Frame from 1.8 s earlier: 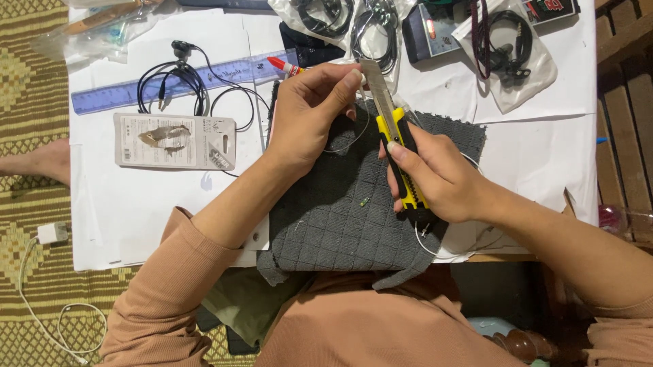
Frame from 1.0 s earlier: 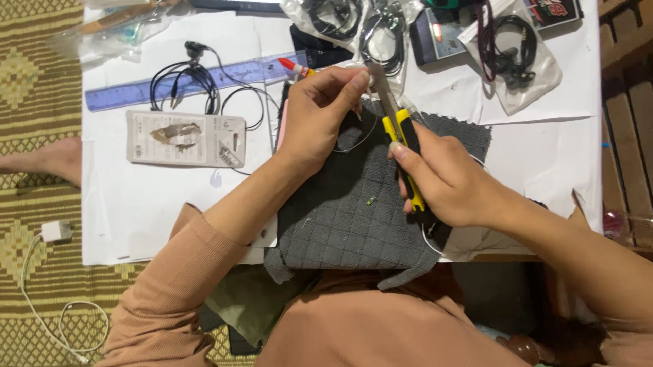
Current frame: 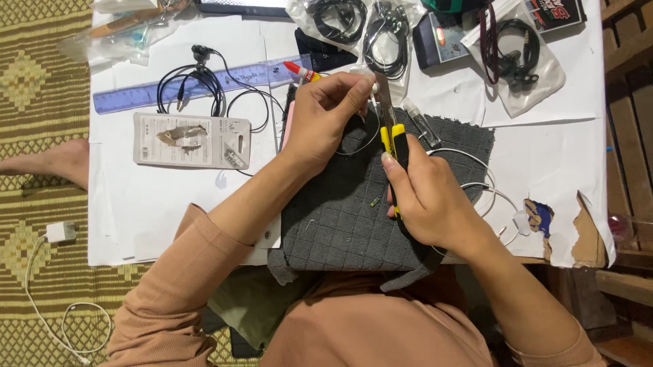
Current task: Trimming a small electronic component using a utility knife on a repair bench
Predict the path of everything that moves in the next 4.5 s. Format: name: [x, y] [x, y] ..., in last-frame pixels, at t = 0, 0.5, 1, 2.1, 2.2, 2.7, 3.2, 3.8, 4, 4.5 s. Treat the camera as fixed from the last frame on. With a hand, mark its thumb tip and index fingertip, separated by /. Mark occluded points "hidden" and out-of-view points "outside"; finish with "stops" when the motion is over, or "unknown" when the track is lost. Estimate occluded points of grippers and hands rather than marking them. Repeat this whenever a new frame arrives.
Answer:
left hand: [373, 80]/[377, 85] [377, 88]/[382, 91] [367, 85]/[381, 80] [363, 84]/[377, 79] [361, 83]/[377, 79] [362, 84]/[375, 83] [359, 84]/[373, 84] [361, 83]/[377, 80] stops
right hand: [388, 156]/[388, 176] [391, 153]/[387, 174] [397, 165]/[389, 170] [393, 170]/[386, 180] stops

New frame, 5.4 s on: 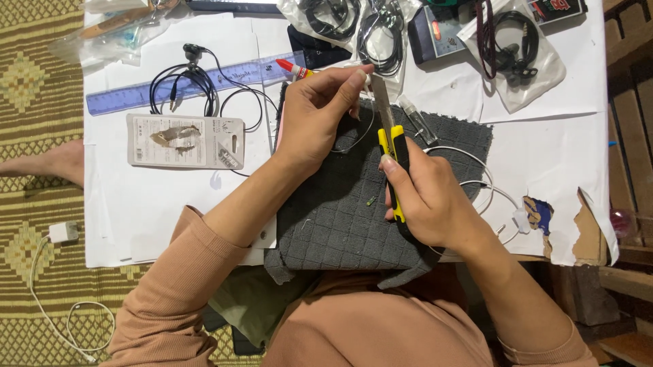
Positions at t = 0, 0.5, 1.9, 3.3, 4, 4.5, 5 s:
yellow and black utility knife: [393, 152] [392, 153] [424, 65] [422, 90] [383, 149] stops
white wired earphones: [367, 81] [368, 88] [389, 94] [381, 133] [355, 110] [352, 108] [348, 101]
left hand: [363, 83]/[374, 74] [366, 88]/[373, 89] [385, 112]/[386, 58] [377, 116]/[363, 156] [344, 83]/[334, 144] [340, 85]/[335, 141] [333, 87]/[343, 133]
right hand: [388, 164]/[385, 175] [387, 165]/[384, 171] [391, 114]/[394, 103] [388, 142]/[389, 134] [379, 168]/[381, 198] [377, 165]/[383, 197] [372, 172]/[373, 178]

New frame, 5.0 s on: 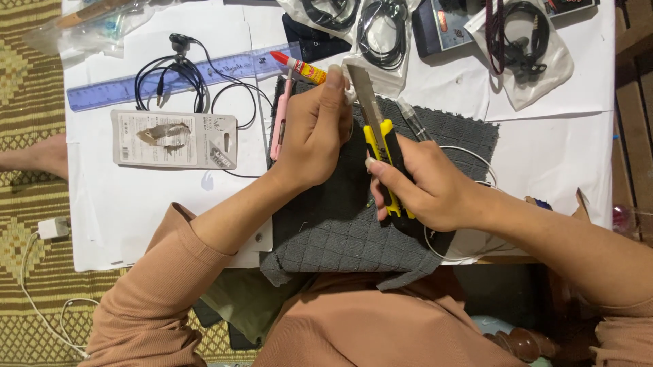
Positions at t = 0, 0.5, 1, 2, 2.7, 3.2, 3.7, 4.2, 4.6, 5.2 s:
white wired earphones: [350, 95] [351, 86] [351, 80] [350, 87] [350, 70] [355, 87] [354, 92] [352, 89] [350, 87] [348, 93]
left hand: [335, 80]/[344, 128] [346, 80]/[348, 133] [351, 81]/[350, 118] [362, 93]/[353, 123] [350, 79]/[350, 122] [348, 74]/[345, 120] [347, 69]/[344, 116] [343, 73]/[345, 116] [340, 67]/[339, 117] [338, 66]/[343, 116]
right hand: [374, 169]/[374, 175] [375, 160]/[378, 186] [371, 155]/[374, 179] [372, 155]/[377, 179] [374, 163]/[366, 148] [374, 166]/[367, 153] [376, 173]/[367, 163] [376, 175]/[370, 169] stops

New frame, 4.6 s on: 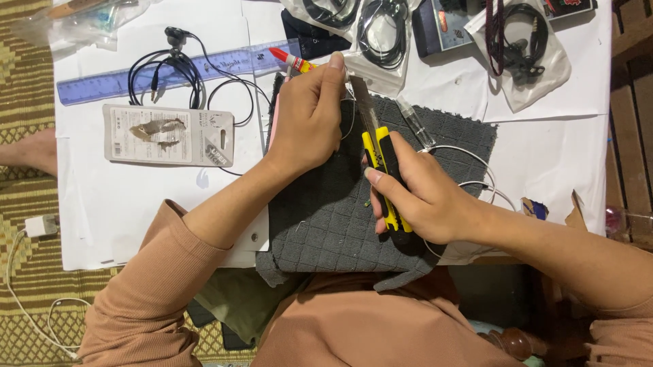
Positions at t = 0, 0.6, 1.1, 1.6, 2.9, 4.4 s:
yellow and black utility knife: [380, 154] [379, 154] [406, 118] [400, 119] [395, 126] [441, 86]
white wired earphones: [347, 84] [345, 90] [300, 165] [300, 165] [300, 165] [391, 128]
blue transparent ruler: [179, 72] [179, 72] [179, 72] [179, 72] [154, 103] [154, 104]
white earphone retail package: [168, 136] [168, 136] [168, 136] [168, 136] [166, 154] [168, 155]
black coiled earphones: [170, 76] [170, 76] [170, 76] [170, 76] [152, 102] [153, 103]
dark navy pouch: [313, 35] [313, 35] [313, 35] [325, 35] [300, 25] [294, 28]
left hand: [337, 63]/[335, 114] [336, 63]/[340, 113] [294, 22]/[304, 46] [332, 62]/[320, 68] [333, 39]/outside [386, 148]/[394, 101]
right hand: [373, 176]/[365, 168] [373, 175]/[367, 171] [394, 138]/[383, 129] [390, 136]/[383, 132] [385, 145]/[377, 138] [397, 128]/[405, 103]

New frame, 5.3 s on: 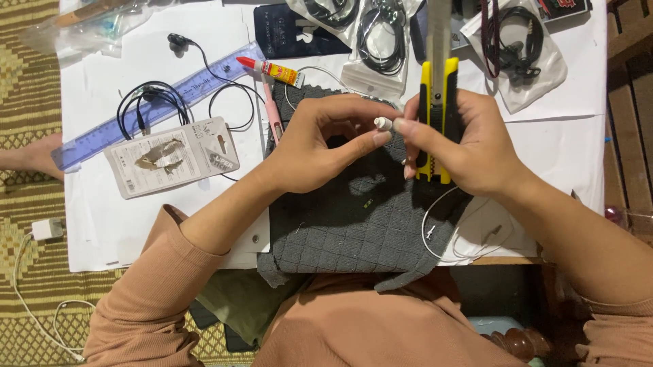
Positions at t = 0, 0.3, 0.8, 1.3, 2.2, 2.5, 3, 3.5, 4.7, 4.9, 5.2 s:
yellow and black utility knife: [438, 87] [427, 91] [452, 87] [449, 93] [413, 144] [406, 154] [402, 160] [401, 159] [395, 155] stops
white wired earphones: [383, 123] [387, 134] [399, 126] [389, 141] [371, 114] [372, 114] [367, 112] stops
left hand: [384, 142]/[399, 122] [377, 146]/[402, 112] [376, 130]/[378, 113] [395, 162]/[395, 160] [368, 126]/[371, 124] [371, 122]/[366, 120] [368, 119]/[358, 121] [369, 120]/[371, 101] [362, 110]/[371, 104] [360, 116]/[367, 102] [360, 118]/[369, 101]
right hand: [403, 132]/[403, 124] [392, 146]/[396, 129] [405, 137]/[398, 125] [400, 142]/[397, 136] [401, 168]/[395, 164] [396, 178]/[393, 176] [394, 182]/[391, 184] [393, 182]/[393, 184] [387, 169]/[384, 175] stops

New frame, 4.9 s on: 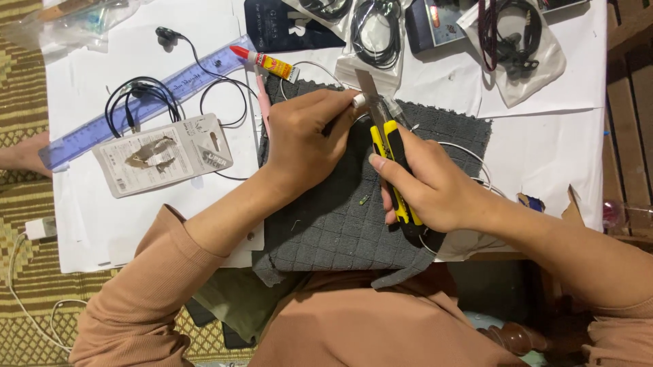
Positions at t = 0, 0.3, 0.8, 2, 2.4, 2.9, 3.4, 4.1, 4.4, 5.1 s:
yellow and black utility knife: [388, 149] [387, 149] [388, 154] [382, 127] [382, 125] [382, 126] [381, 124] stops
white wired earphones: [359, 100] [359, 100] [352, 93] [337, 75] [348, 92] [349, 96] [341, 84] [345, 82] [344, 80] [352, 93]
left hand: [353, 110]/[360, 94] [353, 111]/[362, 94] [351, 101]/[355, 96] [344, 84]/[344, 82] [348, 102]/[345, 109] [346, 104]/[346, 106] [344, 91]/[343, 99] [346, 92]/[346, 96] [349, 89]/[346, 96] [350, 100]/[349, 105]
right hand: [378, 163]/[377, 167] [377, 162]/[377, 168] [378, 160]/[381, 172] [387, 152]/[373, 114] [386, 150]/[376, 116] [386, 148]/[378, 115] stops

